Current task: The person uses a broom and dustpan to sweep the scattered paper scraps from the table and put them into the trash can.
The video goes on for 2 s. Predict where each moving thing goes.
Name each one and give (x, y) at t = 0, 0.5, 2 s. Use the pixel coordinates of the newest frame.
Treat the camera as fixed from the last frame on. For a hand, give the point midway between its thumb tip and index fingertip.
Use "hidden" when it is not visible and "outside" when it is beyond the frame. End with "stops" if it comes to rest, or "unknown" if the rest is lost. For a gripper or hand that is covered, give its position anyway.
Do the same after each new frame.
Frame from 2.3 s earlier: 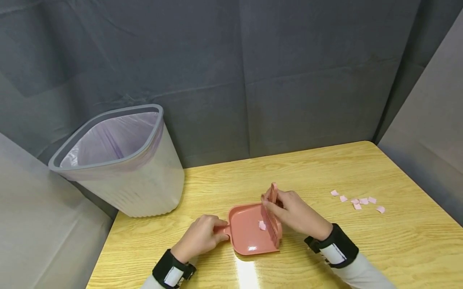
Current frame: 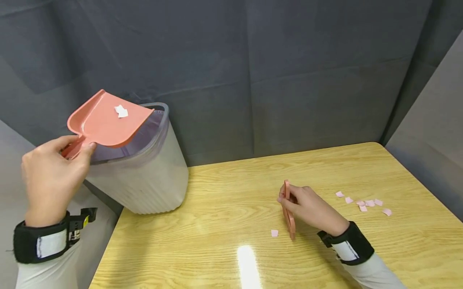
pink dustpan: (107, 120) (95, 117) hidden
small clump of pink paper scraps: (121, 112) (116, 143) hidden
left hand: (90, 139) (75, 137) unknown

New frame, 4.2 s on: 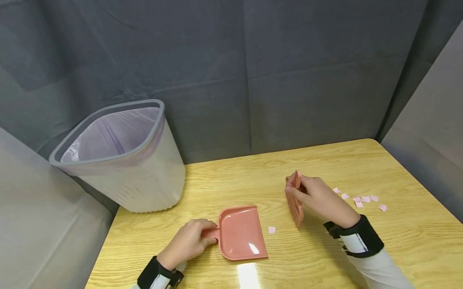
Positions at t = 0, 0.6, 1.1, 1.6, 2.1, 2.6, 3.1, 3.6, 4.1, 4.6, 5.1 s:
small pink hand broom: (295, 201) (354, 177) (354, 182) (338, 189) (306, 202) (318, 193) (302, 212) (284, 217) (276, 203) (279, 210) (278, 208)
pink paper scrap: (272, 230) (272, 230) (272, 230) (272, 230) (272, 230) (272, 230) (272, 230) (272, 230) (272, 230) (280, 238) (280, 239)
pink paper scrap: (336, 190) (336, 190) (336, 190) (328, 192) (295, 206) (291, 210) (291, 210) (272, 213) hidden hidden hidden
pink paper scrap: (344, 196) (344, 196) (344, 196) (332, 200) (300, 214) (294, 218) (294, 218) (277, 223) (276, 223) hidden hidden
pink paper scrap: (359, 205) (359, 205) (359, 205) (359, 205) (359, 205) (359, 205) (359, 205) (282, 237) (282, 237) (288, 243) (288, 242)
pink paper scrap: (357, 199) (357, 199) (343, 209) (330, 218) (316, 227) (303, 229) (290, 230) stops
right hand: (288, 187) (345, 170) (345, 173) (325, 179) (295, 191) (306, 181) (289, 203) (278, 208) (274, 199) (278, 202) (278, 203)

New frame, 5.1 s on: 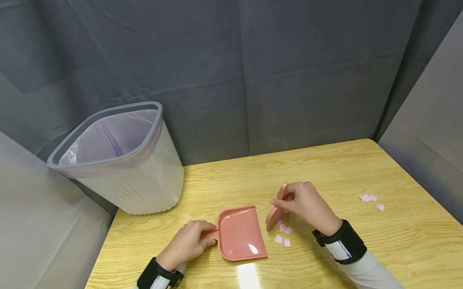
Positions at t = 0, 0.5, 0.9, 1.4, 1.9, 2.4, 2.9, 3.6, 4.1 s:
small pink hand broom: (276, 208) (305, 205) (286, 224) (289, 207) (286, 216) (271, 223) (271, 220) (262, 223) (258, 219)
right hand: (277, 203) (294, 197) (280, 211) (286, 198) (276, 209) (266, 215) (268, 211) (263, 213) (262, 213)

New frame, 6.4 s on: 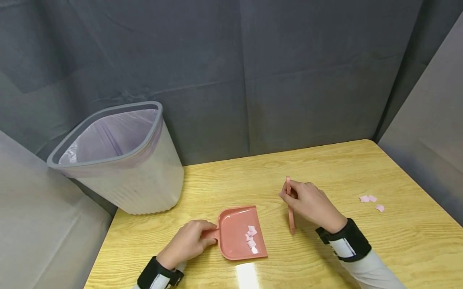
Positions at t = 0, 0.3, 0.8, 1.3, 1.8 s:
pink dustpan: (240, 234) (239, 231) (228, 209) (204, 179) hidden
left hand: (220, 234) (219, 231) (209, 216) (183, 193) unknown

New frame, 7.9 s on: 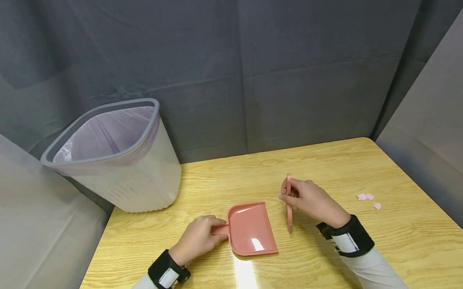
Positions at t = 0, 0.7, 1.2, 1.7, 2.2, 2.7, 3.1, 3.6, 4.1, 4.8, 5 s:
small pink hand broom: (289, 204) (367, 158) (409, 175) (376, 179) (364, 192) (329, 202) (305, 213) (299, 210) (323, 198) (297, 211) (290, 212)
pink paper scrap: (361, 197) (361, 197) (361, 197) (361, 197) (350, 196) (317, 205) (295, 213) (285, 212) stops
pink paper scrap: (369, 196) (369, 196) (369, 196) (369, 196) (356, 198) (323, 206) (308, 211) (289, 216) (285, 216) stops
pink paper scrap: (377, 206) (377, 206) (377, 206) (377, 206) (363, 209) (326, 215) (303, 221) (292, 224) stops
right hand: (283, 195) (366, 157) (400, 167) (374, 181) (351, 184) (318, 194) (293, 207) (292, 200) (314, 188) (285, 200) (278, 203)

